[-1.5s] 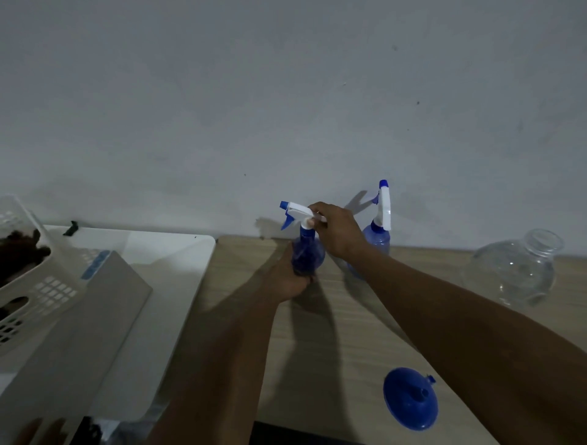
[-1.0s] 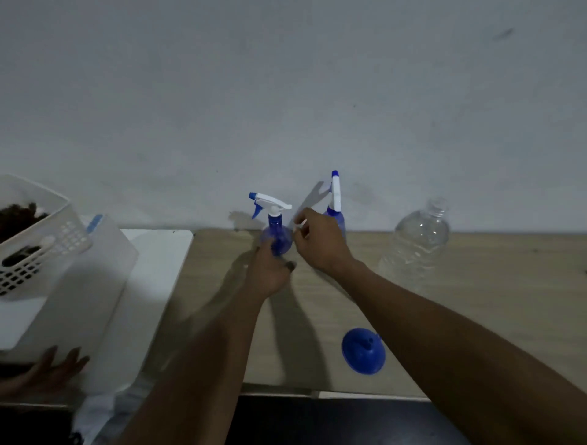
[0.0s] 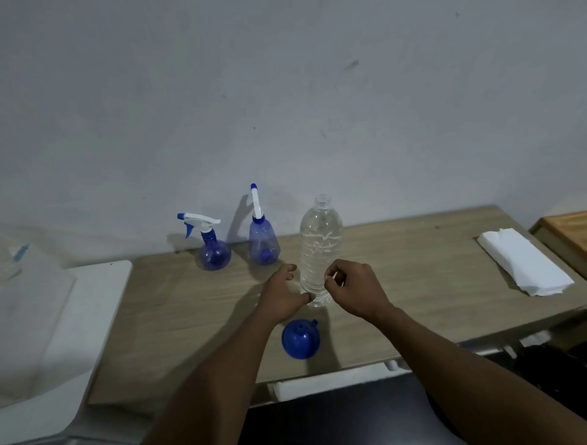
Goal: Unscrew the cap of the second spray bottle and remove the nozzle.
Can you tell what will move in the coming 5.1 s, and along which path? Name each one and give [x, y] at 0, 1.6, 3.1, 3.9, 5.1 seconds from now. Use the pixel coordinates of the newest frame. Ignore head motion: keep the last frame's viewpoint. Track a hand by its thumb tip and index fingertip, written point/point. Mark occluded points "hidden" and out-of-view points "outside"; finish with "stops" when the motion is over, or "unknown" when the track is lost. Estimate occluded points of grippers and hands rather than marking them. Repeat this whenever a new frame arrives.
tall tapered blue spray bottle: [263, 242] [260, 256] [234, 328] [236, 325] [235, 320]
white and blue spray nozzle with tube: [256, 201] [239, 202] [186, 293] [179, 297] [208, 282]
left hand: [319, 299]/[299, 270] [252, 248]/[243, 233] [239, 325]/[225, 310] [240, 322]/[224, 314] [243, 329]/[224, 309]
right hand: [328, 278]/[327, 281] [241, 225]/[249, 213] [206, 312]/[211, 278] [213, 309]/[213, 279] [257, 270]/[249, 267]

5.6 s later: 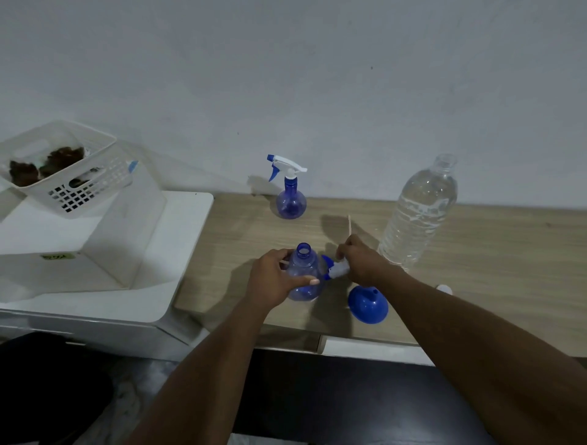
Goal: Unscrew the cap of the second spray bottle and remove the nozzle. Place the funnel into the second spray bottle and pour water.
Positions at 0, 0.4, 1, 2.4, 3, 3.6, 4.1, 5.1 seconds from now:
tall tapered blue spray bottle: [304, 273] [305, 272] [309, 270] [313, 276] stops
blue plastic funnel: [368, 304] [368, 304] [357, 292] [314, 234] stops
large clear water bottle: [417, 217] [417, 217] [417, 217] [417, 217] [417, 217] [414, 221] [412, 220] [407, 243]
left hand: [318, 281]/[299, 258] [319, 281]/[299, 255] [322, 279]/[303, 254] [323, 275]/[304, 256] [324, 277]/[304, 258] [328, 276]/[311, 259] [328, 277]/[311, 257] [328, 276]/[307, 257]
right hand: [336, 275]/[340, 258] [344, 276]/[345, 257] [343, 292]/[344, 265] [300, 259]/[317, 218] [321, 258]/[345, 229] [397, 218]/[434, 197] [394, 214]/[417, 195] [380, 253]/[383, 212]

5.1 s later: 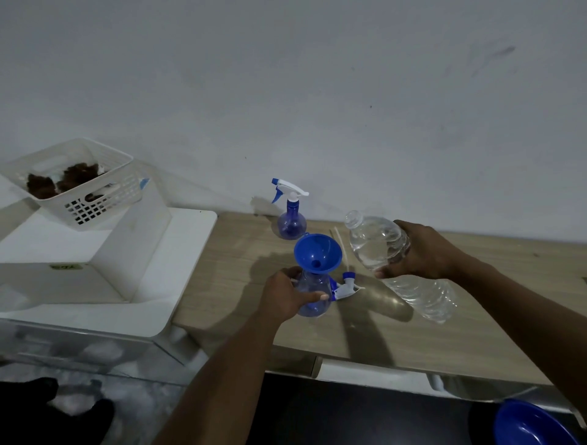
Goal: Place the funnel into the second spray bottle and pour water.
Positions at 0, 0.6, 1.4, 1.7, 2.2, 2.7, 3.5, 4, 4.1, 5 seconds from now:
large clear water bottle: [402, 267] [401, 265] [401, 262] [400, 261] [403, 259] [404, 255] [390, 266] [392, 240] [395, 239] [406, 239]
right hand: [376, 276]/[379, 237] [377, 277]/[380, 239] [381, 279]/[384, 241] [382, 277]/[382, 237] [384, 275]/[385, 235] [388, 272]/[387, 232] [376, 280]/[373, 235] [374, 240]/[396, 214] [376, 237]/[403, 216] [382, 244]/[418, 230]

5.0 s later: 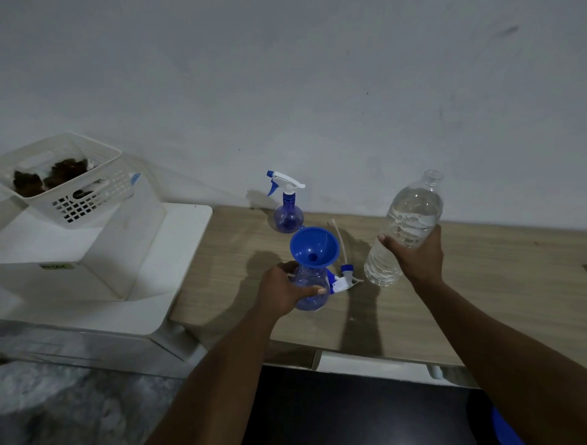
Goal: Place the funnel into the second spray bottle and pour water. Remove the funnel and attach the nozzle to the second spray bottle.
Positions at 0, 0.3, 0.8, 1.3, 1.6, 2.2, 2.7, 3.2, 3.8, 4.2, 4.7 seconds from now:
tall tapered blue spray bottle: [311, 286] [311, 286] [312, 286] [309, 287] [306, 284] [307, 286] [306, 279] [307, 279] [305, 280] [300, 280] [302, 275]
white and blue spray nozzle with tube: [342, 283] [342, 283] [342, 283] [345, 280] [352, 284] [352, 290] [352, 290] [352, 290] [351, 287] [340, 289] [342, 206]
blue plastic funnel: [315, 248] [315, 248] [315, 248] [315, 248] [315, 248] [297, 246] [363, 270] [375, 306] [364, 314] stops
left hand: [324, 292]/[304, 273] [324, 292]/[304, 273] [325, 293]/[306, 273] [321, 293]/[303, 272] [318, 291]/[300, 271] [321, 288]/[299, 270] [316, 290]/[305, 271] [321, 288]/[305, 268] [319, 289]/[304, 268] [312, 290]/[296, 268] [313, 284]/[298, 266]
right hand: [381, 236]/[416, 221] [380, 246]/[419, 231] [345, 308]/[355, 282] [341, 311]/[336, 278] [345, 316]/[344, 280] [292, 270]/[287, 226] [352, 290]/[370, 263] [356, 323]/[379, 300] [345, 305]/[352, 278] [339, 303]/[342, 280] [337, 221]/[345, 210]

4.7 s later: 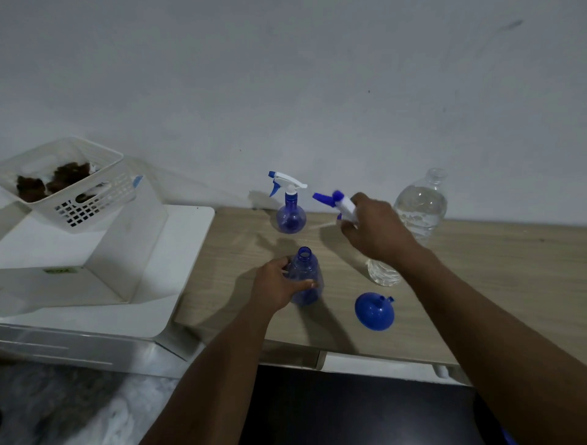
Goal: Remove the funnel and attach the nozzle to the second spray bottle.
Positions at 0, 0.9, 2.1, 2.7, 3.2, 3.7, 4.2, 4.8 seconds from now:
tall tapered blue spray bottle: [305, 276] [307, 275] [307, 280] [307, 282] [307, 283] [308, 283] [330, 311] [329, 362]
white and blue spray nozzle with tube: [345, 206] [305, 180] [300, 234] [294, 238] [293, 238] [297, 238] [352, 238] [342, 285]
left hand: [316, 285]/[301, 267] [324, 285]/[307, 265] [318, 283]/[299, 266] [314, 283]/[301, 268] [312, 284]/[300, 273] [320, 288]/[306, 269] [334, 302]/[334, 287] [333, 347]/[326, 342]
right hand: [340, 221]/[348, 210] [311, 201]/[318, 193] [298, 255]/[305, 241] [300, 254]/[299, 233] [292, 260]/[300, 233] [301, 255]/[304, 235] [330, 246]/[336, 248] [332, 274]/[326, 294]

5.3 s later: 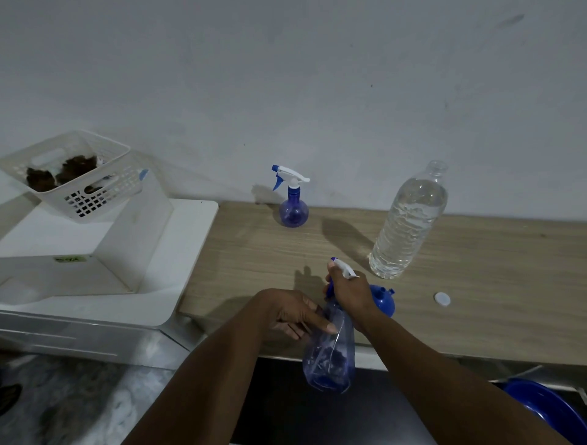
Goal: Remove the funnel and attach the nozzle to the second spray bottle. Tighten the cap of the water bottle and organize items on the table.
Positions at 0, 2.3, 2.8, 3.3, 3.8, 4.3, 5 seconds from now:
tall tapered blue spray bottle: [330, 349] [335, 211] [335, 209] [339, 207] stops
white and blue spray nozzle with tube: [344, 271] [330, 173] [332, 167] [339, 169] stops
white bottle cap: [442, 298] hidden hidden hidden hidden [497, 151] [457, 157]
left hand: [334, 330]/[327, 326] [351, 222]/[334, 197] [344, 236]/[338, 218] [411, 264]/[382, 235] [428, 244]/[396, 209] [427, 242]/[395, 209] [432, 243]/[393, 209]
right hand: [332, 262]/[327, 280] [342, 176]/[337, 161] [341, 180]/[339, 170] [440, 264]/[443, 258] [446, 301]/[434, 288] [474, 154]/[468, 149] [422, 167]/[436, 159]

